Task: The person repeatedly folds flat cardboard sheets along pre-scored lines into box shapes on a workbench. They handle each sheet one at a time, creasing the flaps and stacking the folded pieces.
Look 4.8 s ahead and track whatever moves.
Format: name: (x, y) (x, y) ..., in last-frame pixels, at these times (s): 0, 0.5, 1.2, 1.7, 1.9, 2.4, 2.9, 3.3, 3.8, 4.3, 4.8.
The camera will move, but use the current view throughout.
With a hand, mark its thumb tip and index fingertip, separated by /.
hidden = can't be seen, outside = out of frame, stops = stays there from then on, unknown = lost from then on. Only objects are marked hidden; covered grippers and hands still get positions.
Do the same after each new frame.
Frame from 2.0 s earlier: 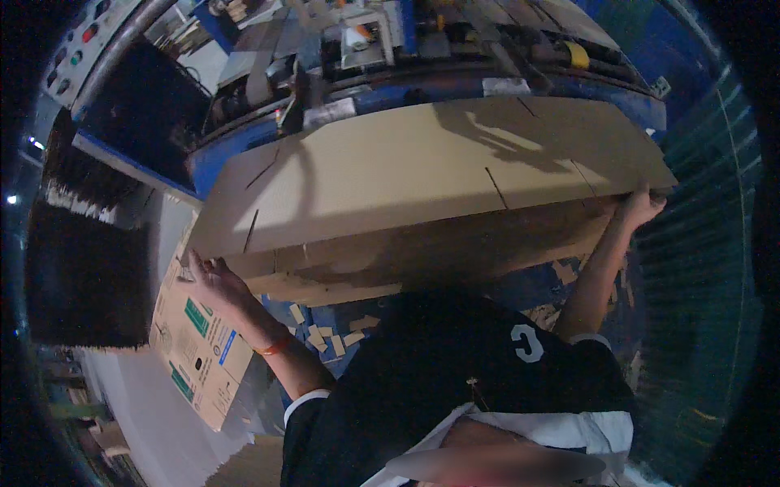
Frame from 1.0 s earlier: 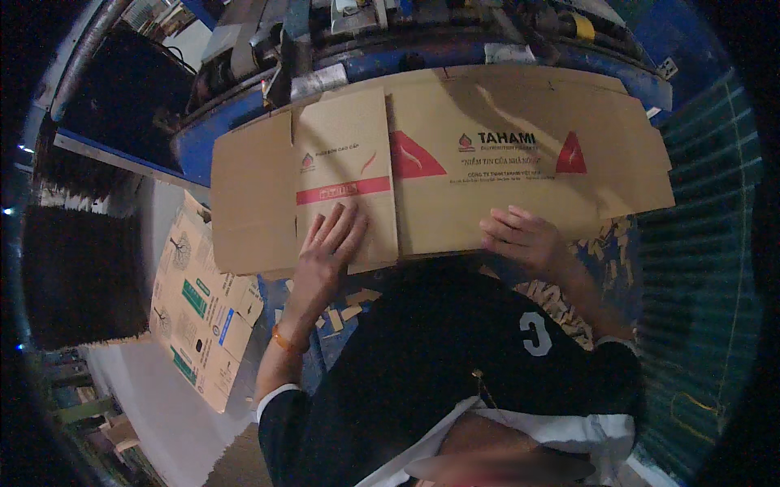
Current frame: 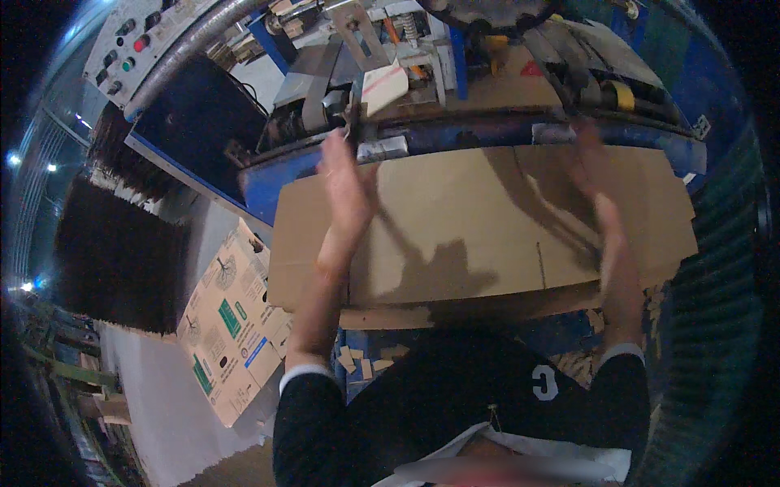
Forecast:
printed cardboard box blank: (463, 225) (473, 231) (490, 240) (497, 235) (486, 231) (487, 222) (468, 216) (453, 155) (439, 73) hidden hidden
printed cardboard box blank: hidden hidden (307, 240) (307, 240) (307, 240) (307, 240) (307, 240) (307, 240) (307, 240) (426, 230) (481, 237)
left hand: (367, 170)/(335, 136) (280, 276)/(272, 275) (351, 297)/(329, 265) (415, 315)/(438, 283) (398, 296)/(390, 241) (392, 265)/(361, 213) (396, 282)/(369, 217) (392, 182)/(399, 152) (324, 226)/(271, 232) (292, 256)/(248, 269) (294, 284)/(285, 271)
right hand: (575, 148)/(580, 125) (700, 215)/(706, 212) (523, 307)/(510, 291) (505, 316)/(498, 279) (592, 221)/(594, 206) (617, 195)/(617, 192) (571, 276)/(572, 226) (549, 197)/(550, 156) (626, 201)/(636, 182) (671, 216)/(682, 212) (672, 263)/(681, 245)

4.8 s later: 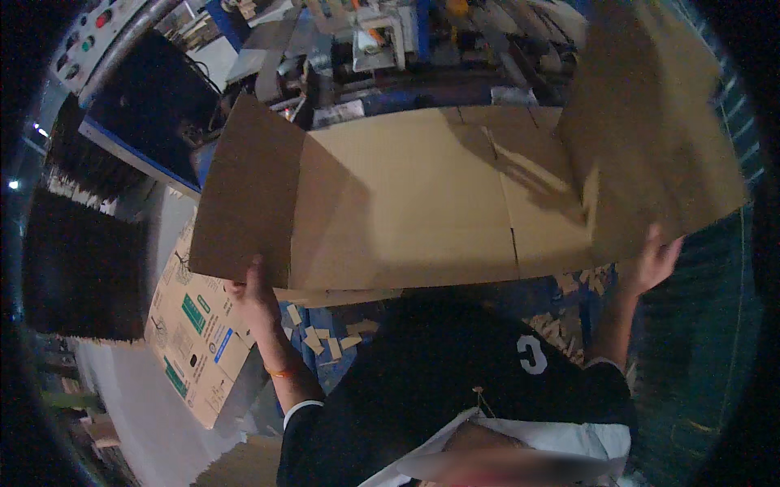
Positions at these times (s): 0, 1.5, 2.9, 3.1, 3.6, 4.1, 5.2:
printed cardboard box blank: (445, 197) (443, 191) (438, 168) (438, 164) (431, 88) hidden hidden
printed cardboard box blank: hidden (424, 251) (424, 251) (424, 251) (424, 251) (441, 188) (453, 207)
left hand: (254, 262)/(244, 249) (413, 300)/(410, 253) (316, 216)/(311, 189) (345, 223)/(362, 194) (335, 105)/(318, 75) (251, 254)/(217, 277) (347, 275)/(374, 244)
right hand: (642, 217)/(650, 201) (506, 133)/(511, 126) (534, 240)/(532, 197) (536, 227)/(534, 190) (495, 127)/(496, 112) (605, 208)/(627, 208) (508, 284)/(490, 270)

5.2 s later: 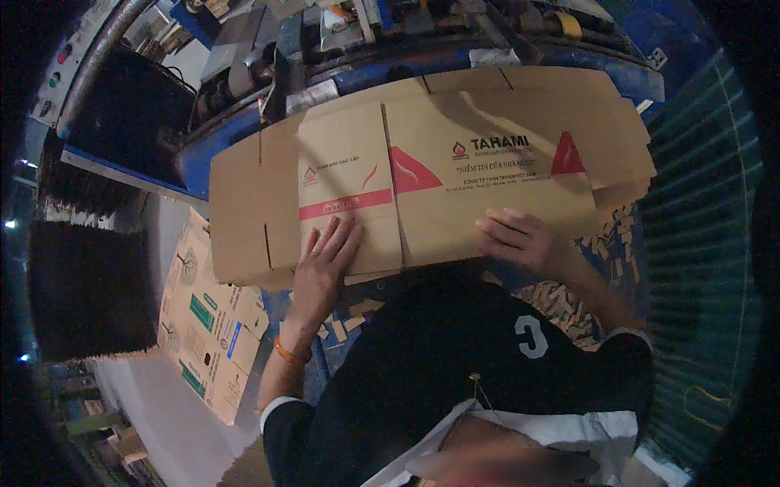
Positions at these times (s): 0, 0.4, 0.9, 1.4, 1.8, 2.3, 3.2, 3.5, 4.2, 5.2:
printed cardboard box blank: (439, 180) (424, 155) (424, 164) (429, 160) (428, 164) (403, 110) (392, 33) hidden hidden hidden
printed cardboard box blank: (252, 207) (252, 207) (252, 207) (252, 207) (252, 207) (252, 207) (252, 207) (366, 175) (384, 156) (428, 176)
left hand: (336, 261)/(359, 227) (332, 239)/(341, 199) (306, 157)/(304, 159) (311, 152)/(308, 156) (364, 217)/(320, 167) (313, 166)/(315, 133) (264, 209)/(219, 235) (264, 238)/(230, 268) (193, 242)/(192, 238) (339, 255)/(357, 219)
right hand: (504, 257)/(483, 243) (443, 177)/(442, 159) (378, 137)/(381, 148) (381, 147)/(391, 152) (529, 238)/(540, 176) (510, 154)/(503, 115) (487, 91)/(487, 67) (615, 137)/(627, 123) (652, 139)/(656, 137) (471, 259)/(458, 214)

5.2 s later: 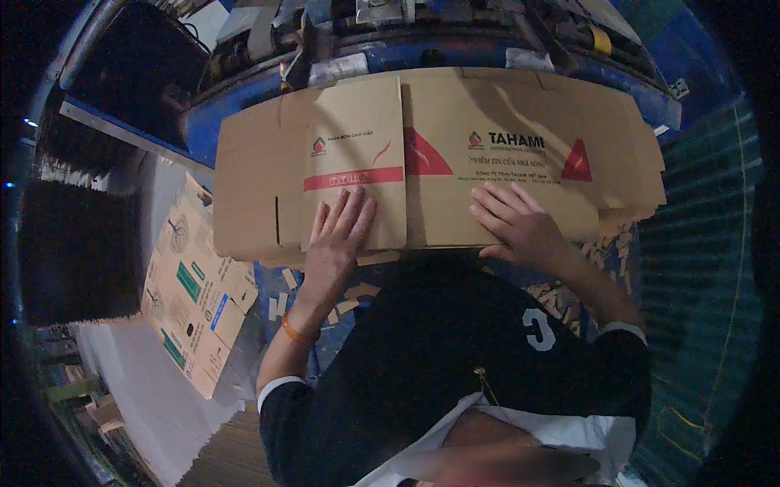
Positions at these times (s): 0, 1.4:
left hand: (348, 234)/(372, 198) (310, 138)/(308, 149)
right hand: (482, 253)/(474, 207) (380, 155)/(393, 159)

